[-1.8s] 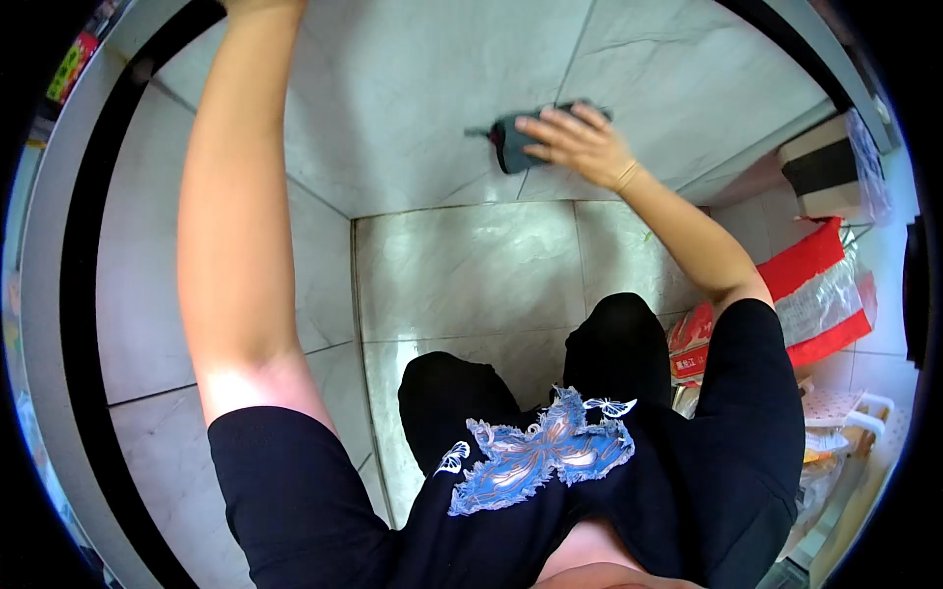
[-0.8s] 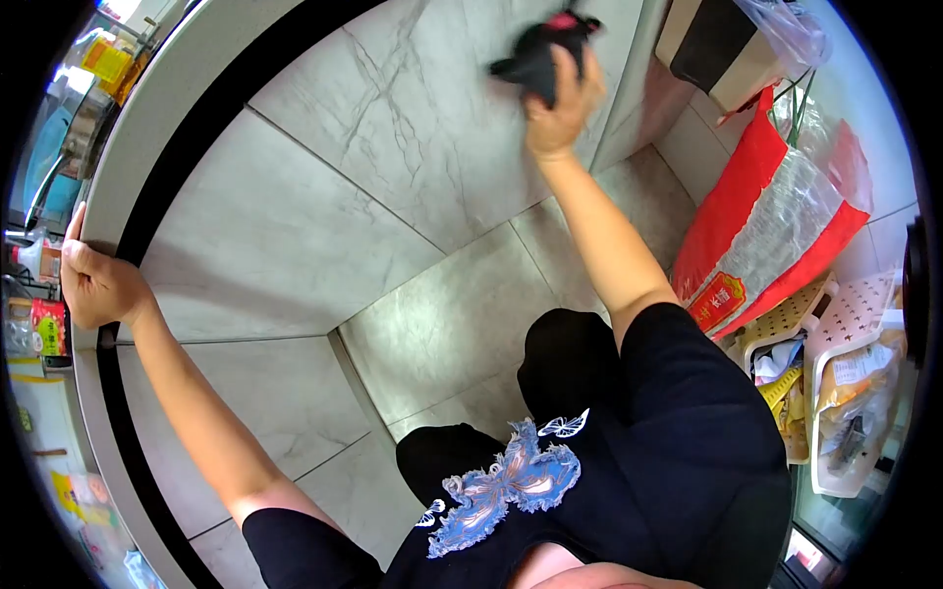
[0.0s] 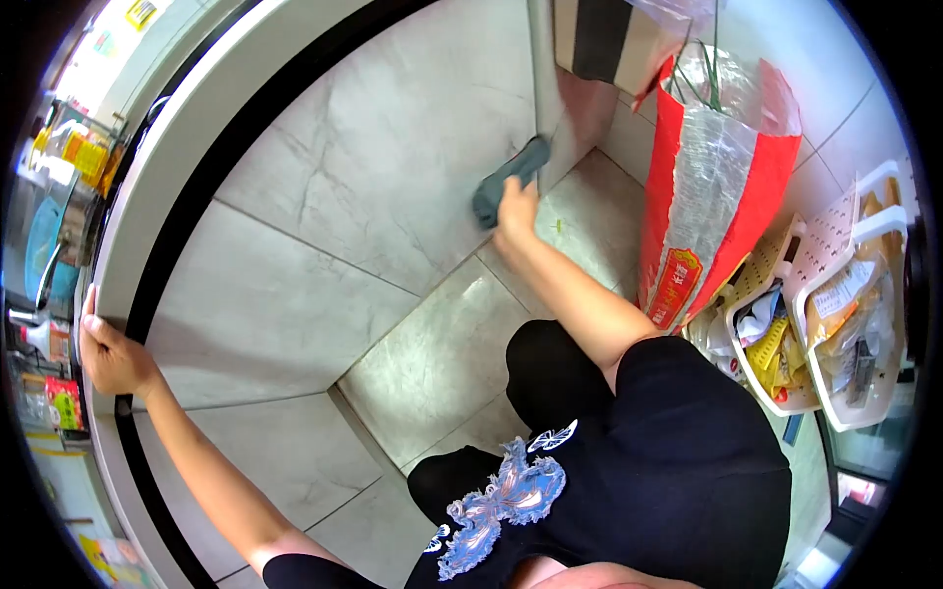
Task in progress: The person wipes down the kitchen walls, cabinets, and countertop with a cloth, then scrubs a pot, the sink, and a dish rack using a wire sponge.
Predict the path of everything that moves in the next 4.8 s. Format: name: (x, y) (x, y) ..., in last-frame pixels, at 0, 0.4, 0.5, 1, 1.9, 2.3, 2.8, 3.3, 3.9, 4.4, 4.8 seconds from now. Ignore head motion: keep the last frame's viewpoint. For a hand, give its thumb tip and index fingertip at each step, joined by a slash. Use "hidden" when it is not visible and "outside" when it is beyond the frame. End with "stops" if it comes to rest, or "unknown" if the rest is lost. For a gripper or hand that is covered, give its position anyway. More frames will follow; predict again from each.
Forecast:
dark gray and pink cleaning cloth: (508, 180) (575, 103) (582, 107) (579, 169) (569, 145) (463, 48) (231, 218) outside (86, 335) (96, 321) (89, 397)
left hand: (84, 317)/(89, 286) (77, 326)/(80, 298) (75, 330)/(80, 307) (60, 352)/(62, 336) (76, 329)/(83, 299) (82, 317)/(85, 290) (86, 316)/(92, 300) (96, 315)/(99, 312) (64, 369)/(46, 364) (124, 257)/(84, 252) (91, 371)/(70, 375)
right hand: (502, 182)/(508, 172) (581, 91)/(595, 93) (598, 90)/(607, 91) (588, 155)/(581, 165) (560, 140)/(571, 144) (457, 76)/(483, 29) (264, 231)/(223, 205) outside (87, 342)/(78, 311) (117, 116)/(127, 111) (140, 118)/(156, 108)

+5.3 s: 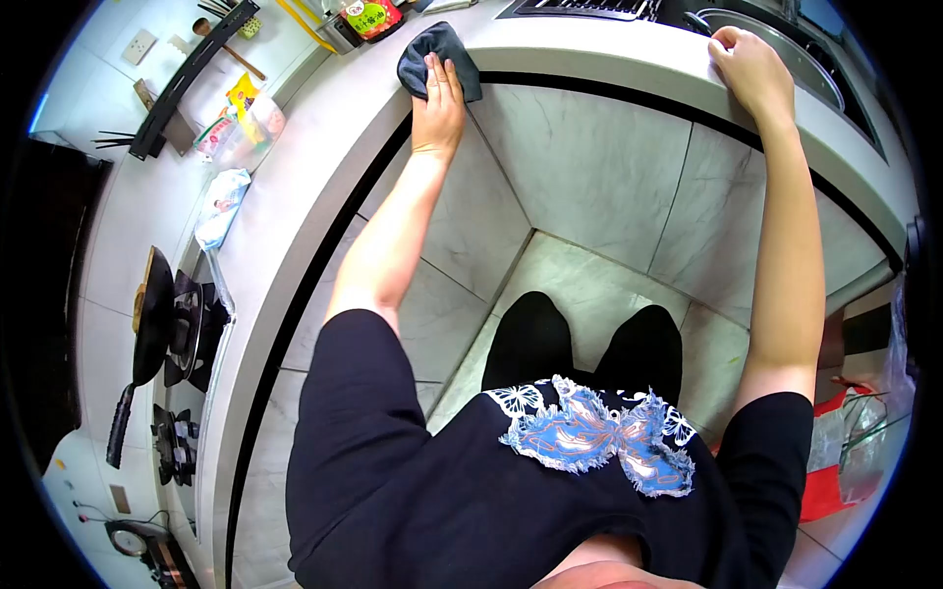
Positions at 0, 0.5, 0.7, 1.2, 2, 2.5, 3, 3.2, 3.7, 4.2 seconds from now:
dark gray and pink cleaning cloth: (438, 63) (430, 108) (385, 151) (367, 114) (350, 185) (405, 103) (311, 268) (309, 268) (400, 97) (284, 296)
left hand: (453, 92)/(445, 62) (420, 138)/(420, 128) (369, 167)/(367, 151) (311, 95)/(326, 85) (336, 171)/(317, 154) (439, 66)/(423, 59) (318, 247)/(270, 220) (318, 232)/(272, 232) (425, 64)/(417, 61) (313, 277)/(270, 252)
right hand: (717, 44)/(721, 45) (725, 39)/(729, 49) (722, 38)/(727, 45) (719, 34)/(722, 40) (712, 40)/(720, 39) (719, 38)/(727, 38) (720, 40)/(731, 41) (721, 43)/(731, 42) (720, 40)/(731, 43) (747, 47)/(757, 35)

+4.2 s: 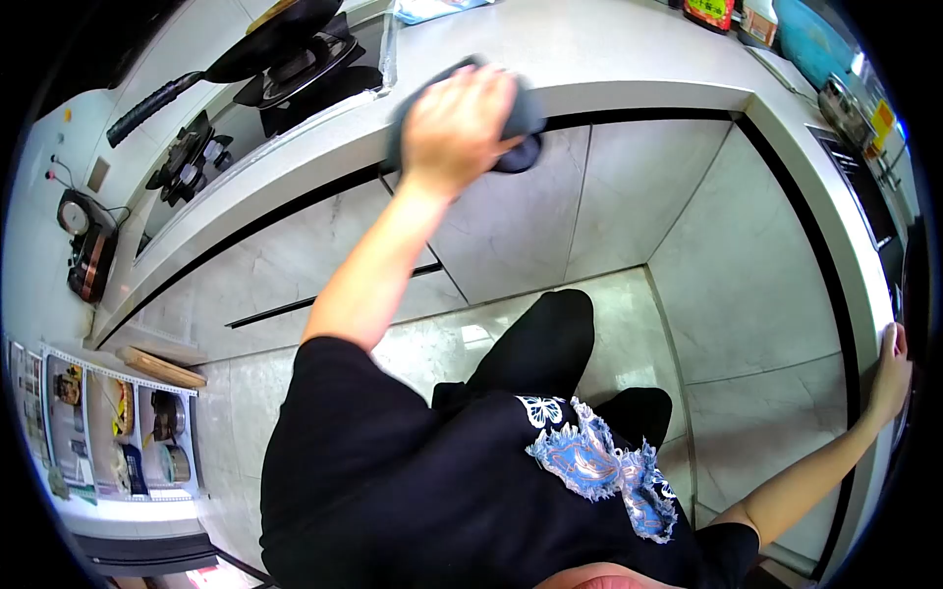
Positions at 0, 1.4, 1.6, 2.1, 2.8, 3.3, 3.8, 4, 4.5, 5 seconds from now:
dark gray and pink cleaning cloth: (471, 121) (317, 179) (219, 240) (344, 174) (306, 186) (410, 156) (656, 140) (600, 156) (426, 215) (707, 151)
left hand: (511, 132)/(509, 75) (376, 164)/(336, 125) (218, 224)/(197, 207) (396, 131)/(355, 124) (345, 166)/(305, 144) (475, 138)/(407, 93) (683, 155)/(710, 139) (631, 174)/(667, 138) (474, 213)/(448, 164) (737, 171)/(752, 145)

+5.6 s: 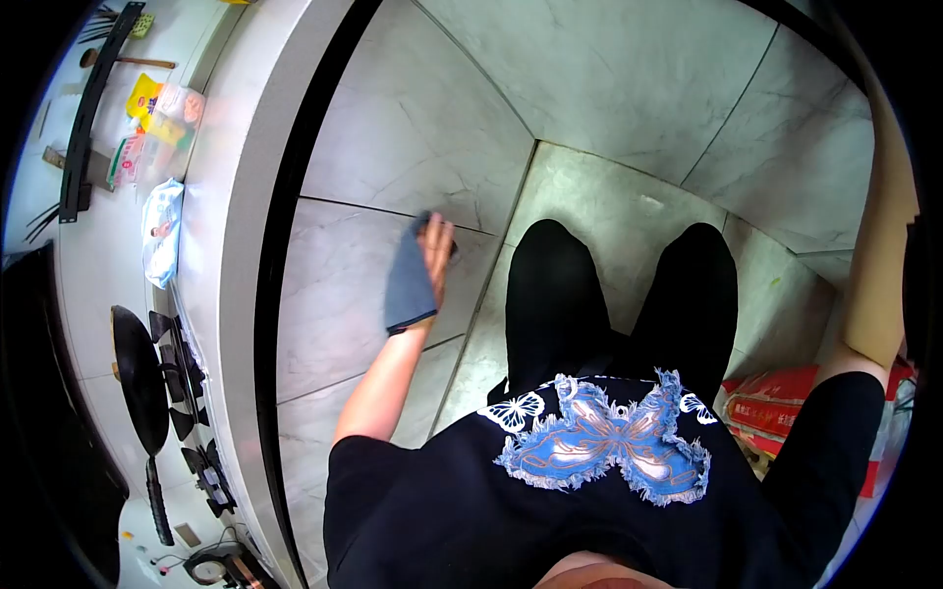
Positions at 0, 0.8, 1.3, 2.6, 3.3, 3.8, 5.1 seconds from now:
dark gray and pink cleaning cloth: (414, 272) (508, 152) (477, 244) (278, 69) (265, 104) (286, 61) outside
left hand: (440, 256)/(444, 221) (514, 144)/(520, 125) (501, 231)/(501, 214) (310, 11)/(298, 12) (303, 40)/(288, 42) (331, 4)/(304, 3) outside

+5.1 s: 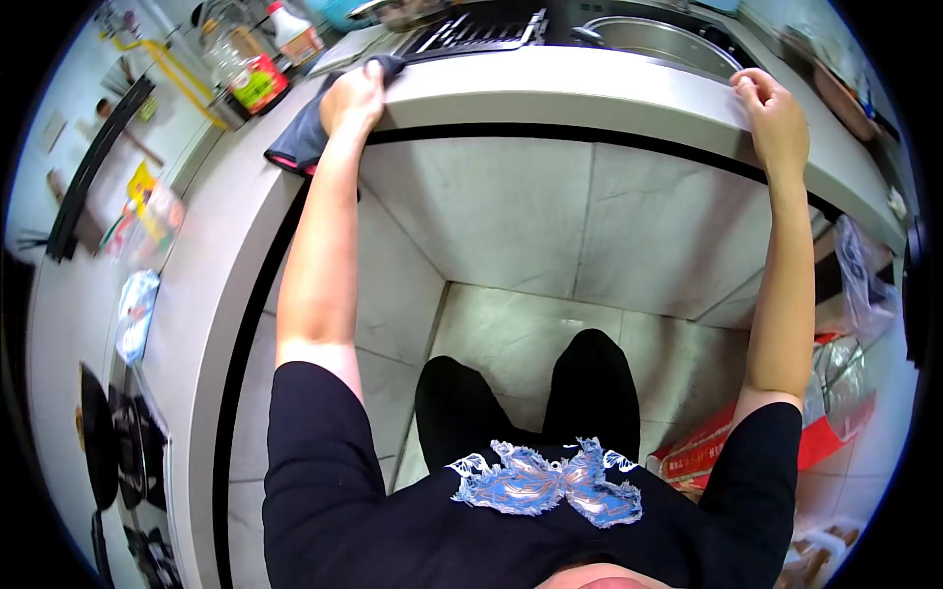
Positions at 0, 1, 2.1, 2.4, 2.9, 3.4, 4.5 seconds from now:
dark gray and pink cleaning cloth: (321, 122) (355, 106) (396, 168) (369, 184) hidden hidden (680, 180)
left hand: (382, 62)/(373, 84) (395, 109)/(377, 85) (446, 173)/(446, 139) (384, 148)/(379, 141) unknown
right hand: (735, 82)/(732, 83) (790, 103)/(791, 106) (789, 106)/(791, 107) (789, 111)/(792, 116) unknown

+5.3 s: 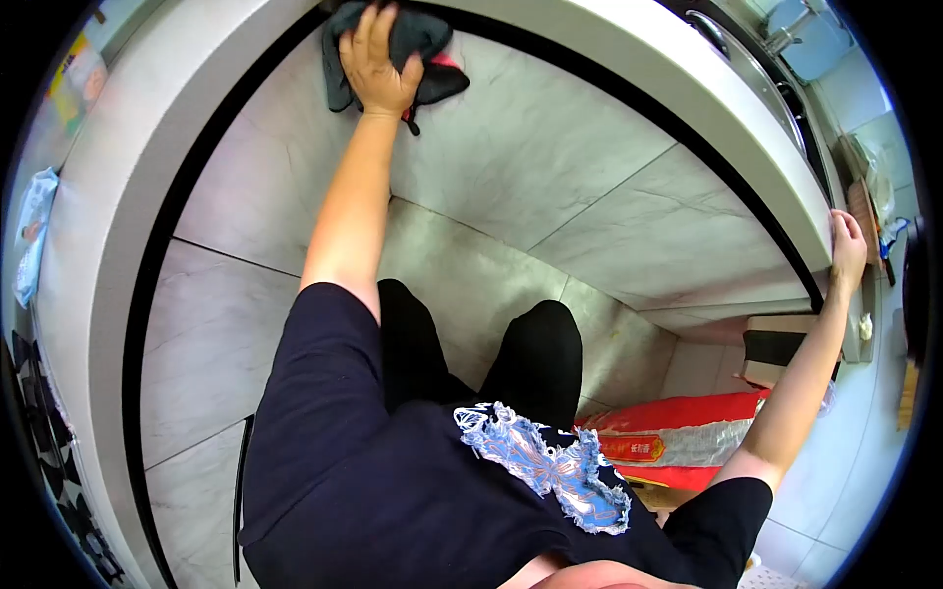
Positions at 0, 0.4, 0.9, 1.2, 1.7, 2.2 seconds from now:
dark gray and pink cleaning cloth: (390, 56) (377, 105) (403, 199) (446, 220) (556, 273) (604, 286)
left hand: (424, 54)/(394, 10) (400, 94)/(354, 63) (394, 185)/(363, 181) (428, 211)/(424, 214) (538, 255)/(552, 251) (587, 258)/(605, 260)
right hand: (839, 214)/(834, 213) (850, 219)/(844, 214) (851, 236)/(848, 226) (845, 247)/(841, 238) (840, 264)/(837, 254) (847, 252)/(846, 240)

